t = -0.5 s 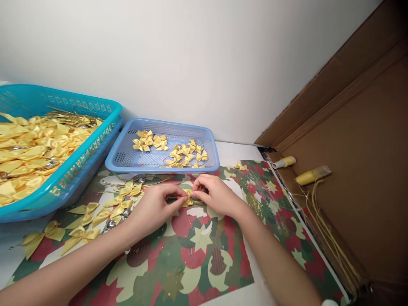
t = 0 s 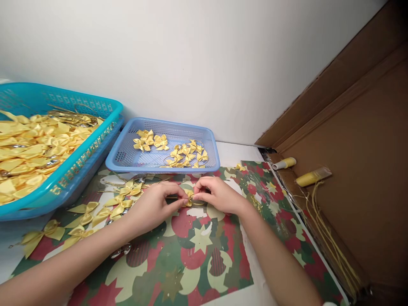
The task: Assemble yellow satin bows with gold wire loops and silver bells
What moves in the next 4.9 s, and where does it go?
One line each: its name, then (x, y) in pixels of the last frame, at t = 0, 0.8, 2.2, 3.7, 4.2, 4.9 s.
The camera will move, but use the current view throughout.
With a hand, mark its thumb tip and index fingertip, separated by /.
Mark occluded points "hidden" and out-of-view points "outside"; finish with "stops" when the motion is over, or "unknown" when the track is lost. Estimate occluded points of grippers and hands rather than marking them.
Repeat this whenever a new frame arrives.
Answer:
thin gold wire: (196, 205) (190, 218) (192, 207) (190, 188) (190, 187) (188, 191)
left hand: (188, 199)/(188, 205) (192, 207)/(190, 215) (190, 206)/(191, 206) (186, 194)/(185, 195) stops
right hand: (194, 196)/(197, 200) (194, 211)/(198, 210) (191, 203)/(192, 202) (194, 192)/(197, 194) (196, 192)/(199, 194) (193, 193)/(194, 196)

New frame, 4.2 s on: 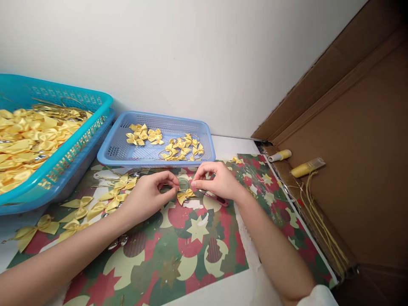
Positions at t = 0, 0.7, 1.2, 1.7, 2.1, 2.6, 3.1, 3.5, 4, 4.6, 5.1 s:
thin gold wire: (185, 180) (183, 184) (183, 183) (184, 182) (186, 182) (187, 180) (187, 181) (186, 181) (185, 182) (185, 187) (182, 190)
left hand: (180, 187)/(178, 188) (181, 188)/(179, 190) (176, 191)/(177, 192) (175, 190)/(178, 186) (179, 188)/(184, 190) (183, 190)/(184, 181) (183, 186)/(182, 185) (180, 184)/(182, 182) (182, 185)/(180, 183) (181, 188)/(181, 187) (181, 188)/(181, 187)
right hand: (191, 184)/(194, 186) (188, 185)/(189, 188) (189, 183)/(190, 185) (190, 181)/(192, 182) (191, 180)/(192, 182) (191, 180)/(193, 182) (191, 180)/(193, 181) (192, 179)/(193, 181) (193, 180)/(194, 182) (193, 185)/(193, 190) (187, 194)/(188, 199)

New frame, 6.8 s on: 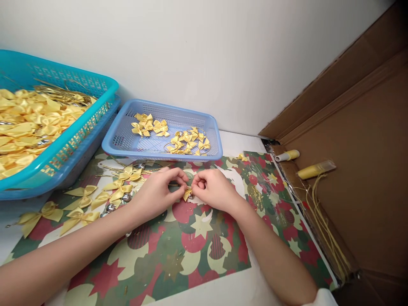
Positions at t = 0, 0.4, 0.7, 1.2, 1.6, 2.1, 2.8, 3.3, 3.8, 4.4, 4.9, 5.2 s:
left hand: (186, 186)/(186, 185) (185, 186)/(186, 186) (183, 186)/(185, 187) (183, 186)/(185, 187) (183, 187)/(186, 187) (182, 189)/(187, 188) (190, 185)/(188, 191) stops
right hand: (197, 189)/(197, 193) (200, 186)/(197, 185) (201, 183)/(192, 182) (193, 184)/(187, 184) (191, 186)/(192, 190) (194, 183)/(195, 187) (199, 180)/(202, 191) (192, 187)/(189, 188) (198, 184)/(198, 187) (200, 179)/(194, 180) (201, 174)/(197, 176) (202, 174)/(197, 175)

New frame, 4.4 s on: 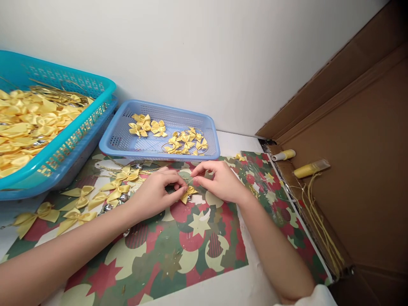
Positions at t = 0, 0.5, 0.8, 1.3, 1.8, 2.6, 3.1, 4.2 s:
thin gold wire: (191, 183) (191, 181) (191, 182) (200, 178) (196, 179) (197, 177) (196, 176) (193, 177)
left hand: (186, 187)/(184, 194) (184, 188)/(186, 189) (183, 188)/(184, 192) (184, 188)/(185, 191) (187, 187)/(185, 188) (185, 187)/(184, 190) (190, 184)/(188, 184) (191, 182)/(190, 185)
right hand: (197, 178)/(192, 179) (198, 174)/(194, 175) (199, 174)/(194, 175) (209, 174)/(205, 174) (204, 176)/(202, 175) (207, 169)/(205, 168) (202, 171)/(201, 171) (199, 174)/(198, 174)

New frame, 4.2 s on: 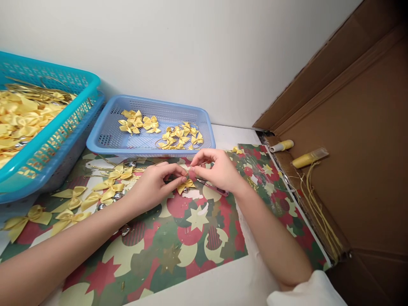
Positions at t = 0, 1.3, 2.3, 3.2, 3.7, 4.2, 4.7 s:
right hand: (194, 169)/(192, 169) (192, 163)/(193, 160) (187, 169)/(192, 164) (178, 171)/(189, 167) (181, 170)/(191, 166) (181, 167)/(191, 164) (187, 162)/(201, 157)

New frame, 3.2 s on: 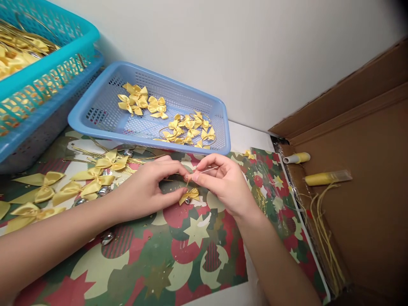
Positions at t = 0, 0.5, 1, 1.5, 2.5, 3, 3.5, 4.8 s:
yellow satin bow with silver bell: (189, 196) (189, 196) (189, 196) (192, 198) (193, 198) (193, 197) (195, 203) (202, 201)
thin gold wire: (197, 173) (194, 175) (194, 173) (198, 172) (189, 224) (183, 225) (187, 203) (196, 203)
left hand: (185, 186)/(190, 185) (189, 186)/(188, 190) (187, 186)/(186, 191) (189, 188)/(190, 189) (187, 193)/(178, 194) (187, 194)/(182, 187) (189, 196)/(182, 205) (193, 201)/(195, 198)
right hand: (186, 176)/(199, 171) (189, 173)/(201, 169) (190, 170)/(202, 167) (199, 166)/(216, 161) (193, 252)/(193, 258) (199, 204)/(196, 204) (205, 209)/(211, 211) (197, 212)/(198, 212)

